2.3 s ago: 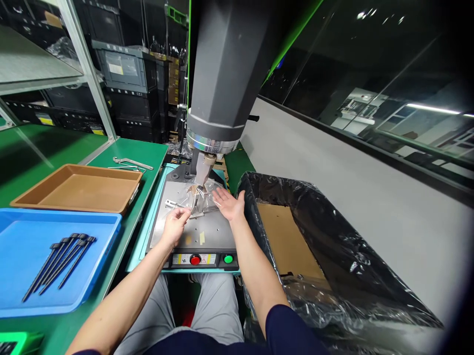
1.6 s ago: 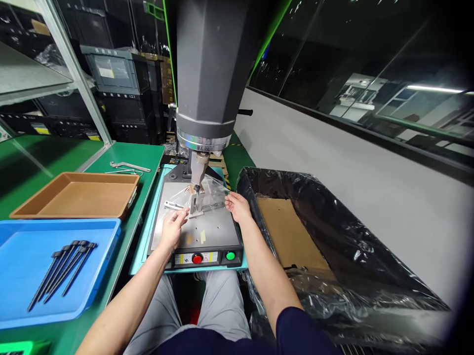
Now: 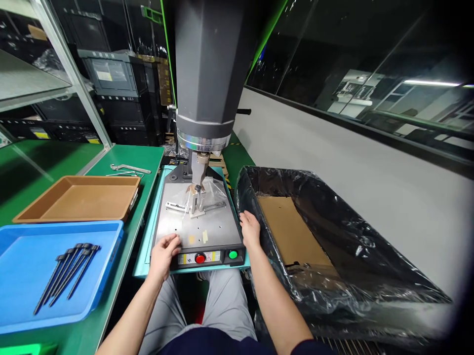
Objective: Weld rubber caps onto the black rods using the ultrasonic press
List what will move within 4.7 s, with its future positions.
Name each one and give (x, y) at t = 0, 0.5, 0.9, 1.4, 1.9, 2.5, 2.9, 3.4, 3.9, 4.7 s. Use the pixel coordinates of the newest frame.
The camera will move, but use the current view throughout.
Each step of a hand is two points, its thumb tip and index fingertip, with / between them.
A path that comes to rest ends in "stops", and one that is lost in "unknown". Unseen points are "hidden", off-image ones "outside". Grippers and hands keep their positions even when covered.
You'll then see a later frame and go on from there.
clear plastic film: (203, 197) (203, 197) (203, 197) (203, 197) (203, 197) (195, 199) (196, 199) (199, 203) (197, 207) (197, 207)
black rod with round head: (198, 192) (198, 192) (198, 192) (198, 192) (198, 192) (198, 192) (199, 193) (195, 228) (194, 255) (157, 255)
left hand: (177, 236)/(175, 236) (161, 261)/(151, 253) (162, 259)/(151, 253) (161, 260)/(152, 251) (188, 214)/(194, 217) (185, 211)/(182, 212) (186, 206)/(182, 208) (183, 207)/(179, 210) (192, 257)/(188, 243) (157, 269)/(156, 266)
right hand: (241, 214)/(242, 211) (235, 251)/(243, 238) (235, 254)/(242, 240) (234, 254)/(242, 240) (226, 244)/(225, 237) (186, 213)/(186, 204) (197, 190)/(200, 184) (197, 214)/(197, 212) (189, 261)/(192, 247) (172, 261)/(177, 240)

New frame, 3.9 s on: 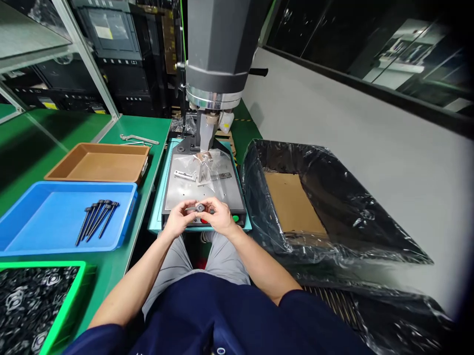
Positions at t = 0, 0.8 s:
black rod with round head: (201, 208) (171, 205)
left hand: (199, 213)/(195, 202) (169, 219)/(168, 217)
right hand: (197, 214)/(199, 204) (181, 213)/(185, 199)

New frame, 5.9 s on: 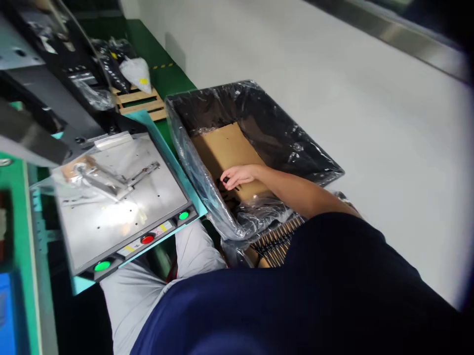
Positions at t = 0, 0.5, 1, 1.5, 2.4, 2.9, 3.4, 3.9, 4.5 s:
clear plastic film: (85, 181) (85, 181) (85, 181) (85, 181) (104, 187) (99, 193) (99, 198) (82, 199) (82, 191)
black rod with round head: (226, 181) (187, 256) (86, 343) (105, 333) (148, 226) (145, 225) (146, 231) (104, 192) (86, 174)
small black rubber cap: hidden hidden (57, 353) (85, 320) hidden hidden hidden hidden hidden
right hand: (225, 190)/(224, 183) (171, 268)/(188, 269) outside (82, 351)/(102, 342) (118, 214)/(130, 193) (120, 216)/(123, 197) (121, 224)/(122, 213) (96, 200)/(97, 186) (77, 178)/(73, 166)

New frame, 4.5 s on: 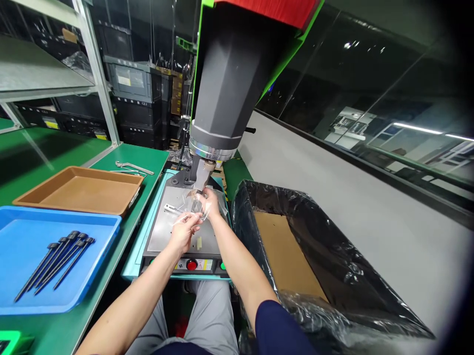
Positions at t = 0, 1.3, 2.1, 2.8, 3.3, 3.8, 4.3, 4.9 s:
left hand: (200, 214)/(195, 217) (196, 220)/(192, 223) (199, 225)/(195, 228) (192, 227)/(187, 227) (192, 236)/(186, 235) (152, 262)/(141, 250) (152, 262)/(144, 252) (168, 231)/(164, 228)
right hand: (197, 195)/(198, 189) (209, 205)/(213, 195) (230, 211)/(233, 208) (228, 215)/(231, 212) (227, 216)/(230, 214) (228, 261)/(238, 250) (226, 266)/(235, 252) (226, 265)/(235, 252)

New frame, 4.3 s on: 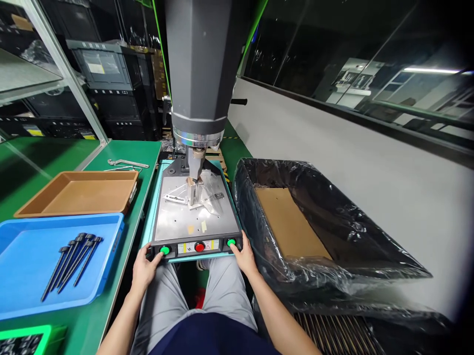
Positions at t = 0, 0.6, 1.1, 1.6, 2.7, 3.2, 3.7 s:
clear plastic film: (199, 195) (199, 195) (199, 195) (187, 194) (193, 199) stops
black rod with round head: (196, 186) (196, 186) (196, 186) (196, 186) (193, 245) (193, 247) (183, 242)
left hand: (161, 251)/(152, 243) (171, 221)/(167, 219) (177, 206)/(174, 207) (179, 206)/(177, 207) (181, 213)/(178, 215) (196, 258)/(192, 253) (187, 258)/(189, 254)

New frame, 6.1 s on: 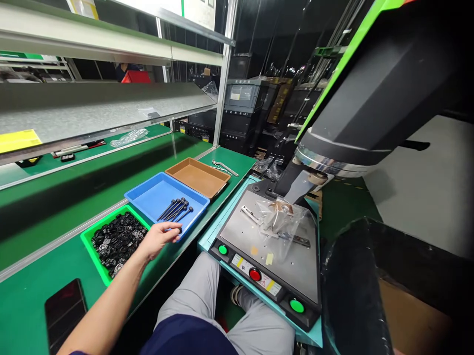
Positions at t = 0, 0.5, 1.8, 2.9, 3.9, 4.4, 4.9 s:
clear plastic film: (276, 221) (276, 221) (276, 221) (278, 218) (284, 216) stops
small black rubber cap: (180, 231) (229, 241) (260, 264) hidden hidden hidden hidden
black rod with round head: hidden (285, 289) (255, 281) hidden (284, 214) (285, 207) (284, 209)
left hand: (182, 231)/(182, 227) (227, 242)/(225, 238) (257, 268)/(259, 263) (271, 223)/(263, 227) (277, 220)/(277, 230) stops

